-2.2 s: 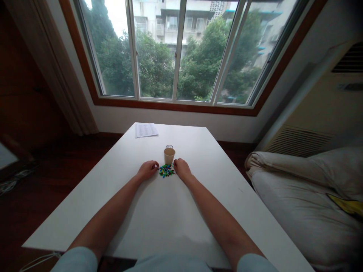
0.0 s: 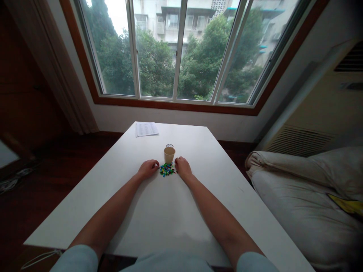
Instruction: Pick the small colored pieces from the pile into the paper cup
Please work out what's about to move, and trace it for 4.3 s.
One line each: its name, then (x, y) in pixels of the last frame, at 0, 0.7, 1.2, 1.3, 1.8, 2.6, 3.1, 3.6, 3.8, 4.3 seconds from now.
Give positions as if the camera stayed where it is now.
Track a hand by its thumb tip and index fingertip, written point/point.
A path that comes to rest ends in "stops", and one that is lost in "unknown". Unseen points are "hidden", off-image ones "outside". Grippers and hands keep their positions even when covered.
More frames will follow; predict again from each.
right hand: (178, 164)/(176, 164) (180, 155)/(177, 155) (174, 150)/(172, 148) (174, 150)/(173, 146) (179, 150)/(176, 149) (177, 163)/(176, 163) stops

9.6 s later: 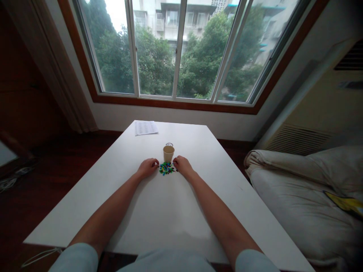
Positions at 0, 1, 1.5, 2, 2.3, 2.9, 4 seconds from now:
right hand: (176, 163)/(174, 163) (178, 156)/(176, 157) (174, 150)/(172, 149) (172, 151)/(171, 152) (172, 153)/(171, 152) (174, 155)/(173, 153) (173, 158)/(173, 155)

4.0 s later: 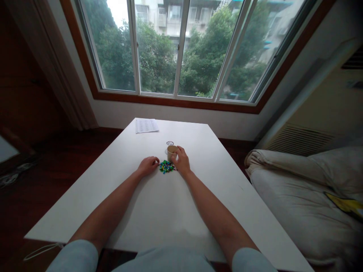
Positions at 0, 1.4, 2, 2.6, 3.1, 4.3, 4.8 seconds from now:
left hand: (158, 164)/(159, 164) (166, 171)/(170, 163) (164, 172)/(167, 162) (163, 171)/(166, 162) (163, 170)/(166, 163) (154, 165)/(156, 165) (160, 164)/(159, 165)
right hand: (174, 156)/(174, 154) (184, 153)/(183, 154) (179, 171)/(179, 165) (178, 163)/(177, 164) (176, 164)/(175, 163) (182, 162)/(179, 160) (179, 164)/(176, 162)

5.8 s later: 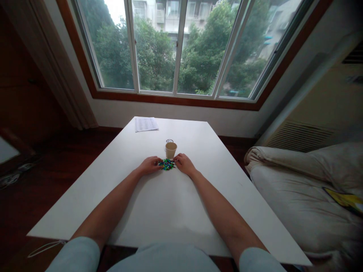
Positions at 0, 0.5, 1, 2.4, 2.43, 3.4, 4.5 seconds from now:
right hand: (177, 161)/(174, 161) (177, 161)/(174, 161) (177, 161)/(174, 161) (177, 161)/(176, 161) (177, 160)/(176, 161) (180, 154)/(178, 153) (172, 156)/(170, 148)

